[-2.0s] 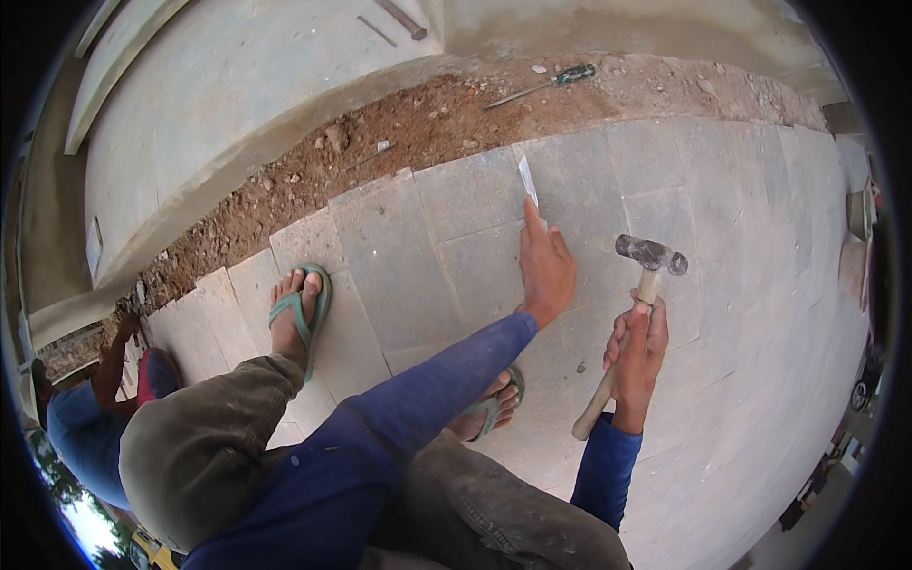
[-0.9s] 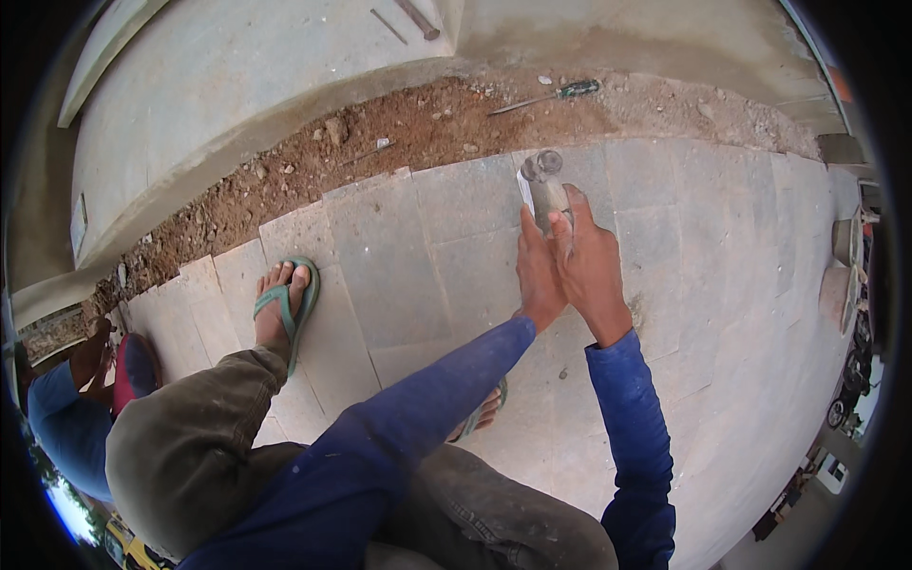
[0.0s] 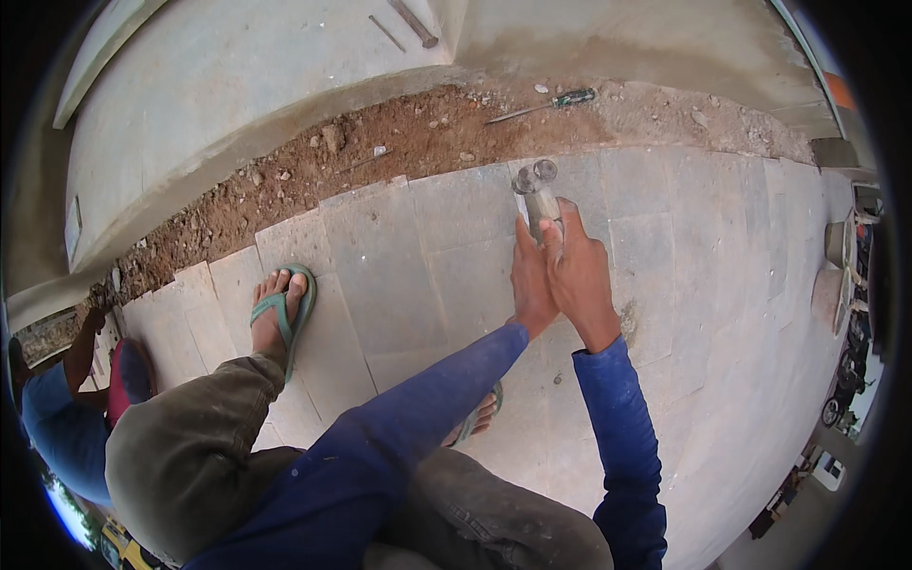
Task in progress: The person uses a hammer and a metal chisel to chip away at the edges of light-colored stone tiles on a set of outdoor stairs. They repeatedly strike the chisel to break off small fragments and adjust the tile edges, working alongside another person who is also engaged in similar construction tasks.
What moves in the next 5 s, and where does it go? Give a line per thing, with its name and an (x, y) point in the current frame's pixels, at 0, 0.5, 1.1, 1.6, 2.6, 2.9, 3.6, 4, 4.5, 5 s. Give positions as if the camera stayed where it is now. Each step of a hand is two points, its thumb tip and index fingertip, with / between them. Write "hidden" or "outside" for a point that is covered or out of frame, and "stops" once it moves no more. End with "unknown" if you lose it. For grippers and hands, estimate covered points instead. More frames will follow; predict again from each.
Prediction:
ball-peen hammer with wooden handle: (543, 204) (569, 195) (605, 202) (645, 245) (649, 274) (563, 171) (538, 162) (546, 156) (547, 160) (632, 300)
metal putty knife with worn handle: (523, 214) (521, 212) (524, 205) (518, 203) (517, 191) (516, 190) (520, 189) (515, 191) (514, 186) (511, 196)
left hand: (553, 250)/(520, 221) (550, 252)/(516, 225) (546, 243)/(514, 213) (541, 240)/(513, 214) (543, 232)/(511, 199) (546, 233)/(512, 198) (547, 233)/(513, 196) (545, 233)/(513, 196) (540, 226)/(509, 190) (523, 226)/(497, 196)
right hand: (552, 219)/(564, 197) (554, 220)/(567, 194) (598, 220)/(608, 205) (646, 255)/(637, 247) (651, 281)/(641, 271) (562, 196)/(572, 177) (543, 178)/(554, 156) (544, 179)/(554, 156) (556, 182)/(565, 162) (622, 311)/(619, 311)

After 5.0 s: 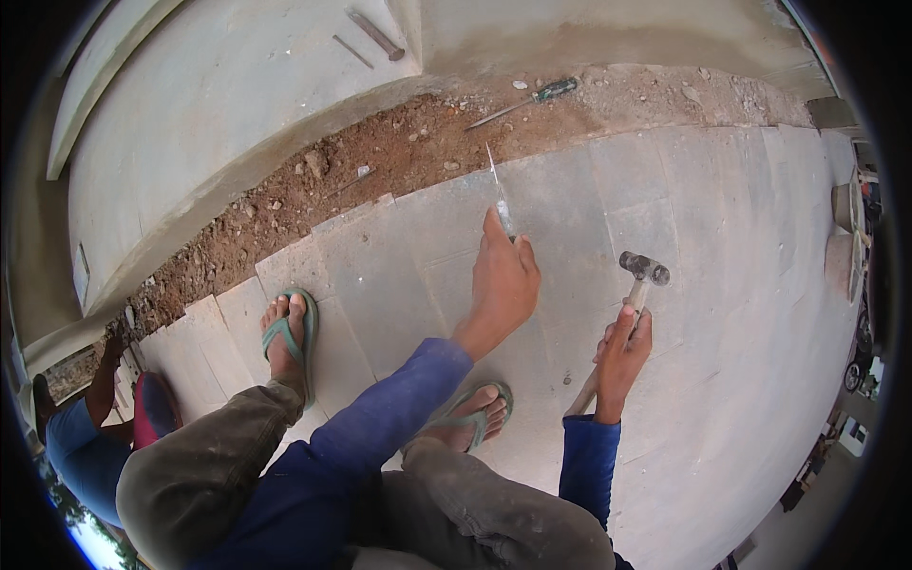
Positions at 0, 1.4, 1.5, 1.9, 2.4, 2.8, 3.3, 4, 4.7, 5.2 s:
ball-peen hammer with wooden handle: (637, 295) (623, 318) (621, 315) (618, 307) (648, 348) (639, 397) (620, 365) (532, 274) (527, 267) (524, 275)
metal putty knife with worn handle: (502, 202) (550, 191) (552, 189) (520, 136) (514, 193) stops
left hand: (517, 232)/(489, 203) (548, 235)/(536, 183) (540, 233)/(537, 191) (459, 151)/(519, 127) (502, 186)/(508, 182) (498, 173)/(508, 173) (498, 180)/(509, 180) (490, 174)/(502, 173) stops
right hand: (627, 308)/(625, 306) (610, 326)/(631, 319) (609, 325)/(631, 318) (610, 314)/(627, 313) (640, 348)/(630, 351) (630, 395)/(609, 400) (613, 365)/(594, 362) (517, 273)/(546, 272) (513, 275)/(544, 267) (513, 281)/(541, 275)

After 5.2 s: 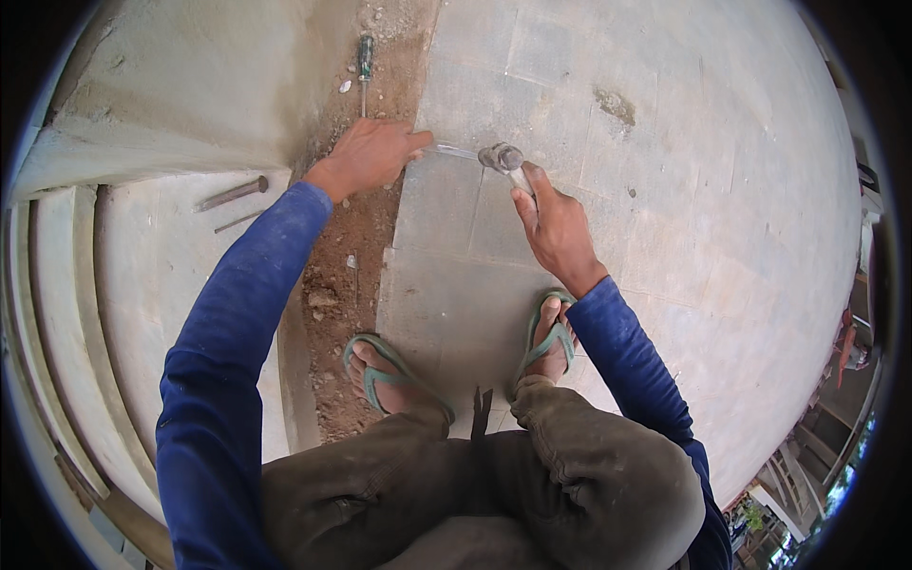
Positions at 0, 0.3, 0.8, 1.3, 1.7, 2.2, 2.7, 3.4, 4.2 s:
ball-peen hammer with wooden handle: (519, 178) (520, 175) (524, 176) (528, 175) (513, 173) (515, 176) (513, 176) (556, 156) (631, 199)
metal putty knife with worn handle: (435, 147) (435, 148) (434, 143) (431, 147) (434, 149) (434, 148) (433, 147) (459, 150) (415, 138)
left hand: (411, 152)/(416, 142) (412, 155)/(414, 144) (410, 152)/(414, 142) (408, 155)/(410, 145) (412, 155)/(417, 143) (411, 152)/(414, 144) (412, 153)/(415, 144) (430, 158)/(436, 146) (401, 145)/(405, 131)
right hand: (519, 192)/(527, 164) (519, 191)/(528, 163) (513, 189)/(523, 163) (515, 186)/(528, 161) (512, 190)/(523, 162) (512, 190)/(524, 169) (510, 190)/(522, 169) (546, 167)/(556, 150) (630, 205)/(627, 194)

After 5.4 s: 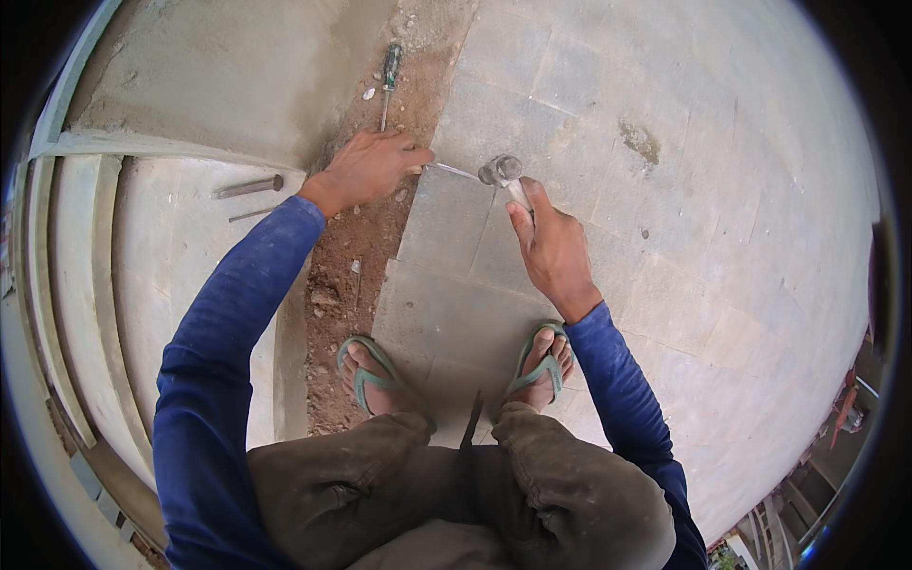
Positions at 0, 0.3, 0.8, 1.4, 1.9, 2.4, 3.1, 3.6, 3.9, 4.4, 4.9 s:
ball-peen hammer with wooden handle: (517, 192) (511, 194) (508, 202) (608, 238) (595, 250) (521, 230) (449, 228) (475, 221) (593, 235) (619, 251) (625, 260)
metal putty knife with worn handle: (435, 164) (434, 162) (432, 166) (352, 175) (340, 208) (340, 208) (340, 208) (340, 208) (341, 203) (378, 164) (364, 177)
left hand: (409, 171)/(421, 158) (409, 171)/(422, 156) (412, 171)/(420, 156) (354, 189)/(344, 174) (442, 228)/(413, 222) (416, 228)/(407, 221) (405, 239)/(399, 236) (400, 231)/(399, 220) (347, 217)/(332, 196) (382, 168)/(363, 154) (350, 180)/(356, 168)
right hand: (512, 211)/(525, 182) (507, 213)/(520, 183) (502, 216)/(517, 188) (606, 247)/(609, 246) (591, 263)/(605, 254) (521, 250)/(525, 233) (444, 241)/(458, 222) (471, 235)/(483, 222) (583, 247)/(593, 240) (610, 266)/(622, 256) (615, 276)/(628, 265)

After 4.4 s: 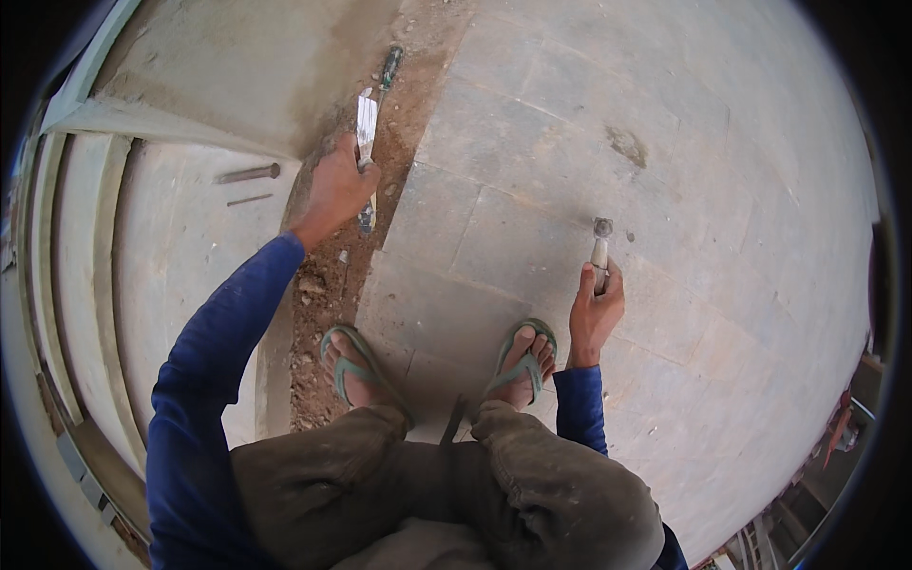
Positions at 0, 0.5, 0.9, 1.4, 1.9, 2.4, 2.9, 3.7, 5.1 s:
ball-peen hammer with wooden handle: (600, 254) (606, 263) (611, 266) (611, 274) (633, 292) (636, 295) (634, 281) (614, 258) (587, 210)
metal putty knife with worn handle: (366, 160) (352, 172) (406, 62) (448, 13) stops
green-handled screwdriver: (383, 91) (383, 91) (383, 91) (382, 79) (537, 231) (520, 230) (501, 205) (466, 195) (483, 197)
left hand: (370, 165)/(353, 150) (340, 175)/(347, 164) (414, 55)/(410, 53) (396, 61)/(379, 43) (562, 288)/(572, 277) (567, 277)/(570, 264) (588, 224)/(564, 219) (552, 199)/(531, 201) (562, 220)/(561, 203)
right hand: (589, 267)/(603, 259) (595, 278)/(609, 269) (601, 279)/(613, 272) (602, 286)/(613, 279) (624, 299)/(631, 294) (627, 302)/(632, 299) (630, 294)/(645, 268) (609, 279)/(630, 225) (534, 218)/(562, 205)

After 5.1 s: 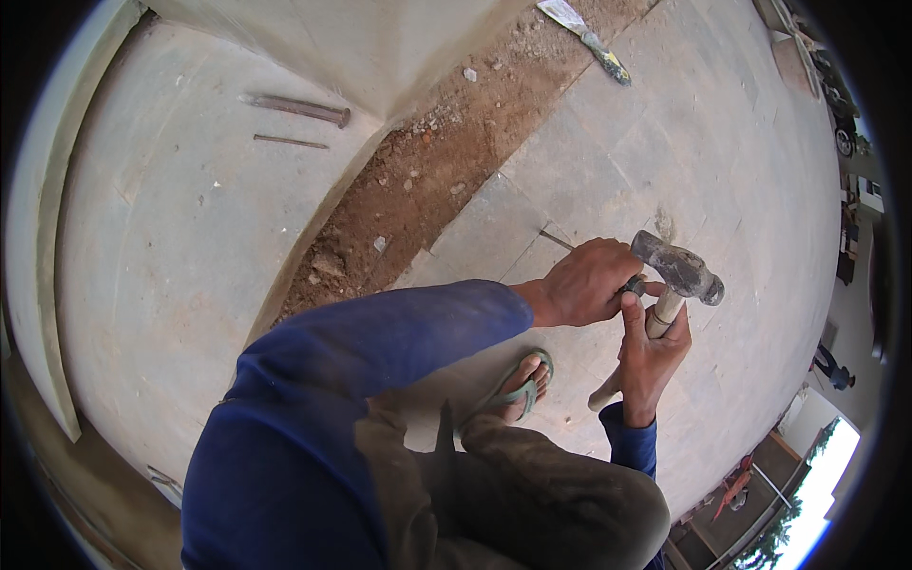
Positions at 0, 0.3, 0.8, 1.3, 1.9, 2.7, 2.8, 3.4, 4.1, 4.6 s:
ball-peen hammer with wooden handle: (667, 306) (658, 316) (671, 303) (626, 323) (622, 334) (595, 356) (589, 360) (485, 415) (499, 486) (490, 442)
green-handled screwdriver: (584, 255) (586, 260) (612, 249) (393, 182) (381, 258) (407, 326) (412, 327) (434, 314) stops
left hand: (632, 296)/(635, 281) (631, 308)/(639, 294) (644, 257)/(628, 244) (414, 172)/(399, 145) (398, 256)/(383, 234) (432, 326)/(427, 316) (434, 330)/(430, 321) (443, 340)/(449, 326) (446, 332)/(452, 318) (445, 332)/(451, 318)
right hand: (626, 296)/(642, 289) (633, 307)/(638, 299) (643, 295)/(653, 280) (606, 332)/(612, 313) (604, 341)/(614, 320) (575, 368)/(589, 337) (569, 372)/(584, 338) (502, 437)/(493, 404) (507, 444)/(503, 423) (512, 443)/(510, 410)

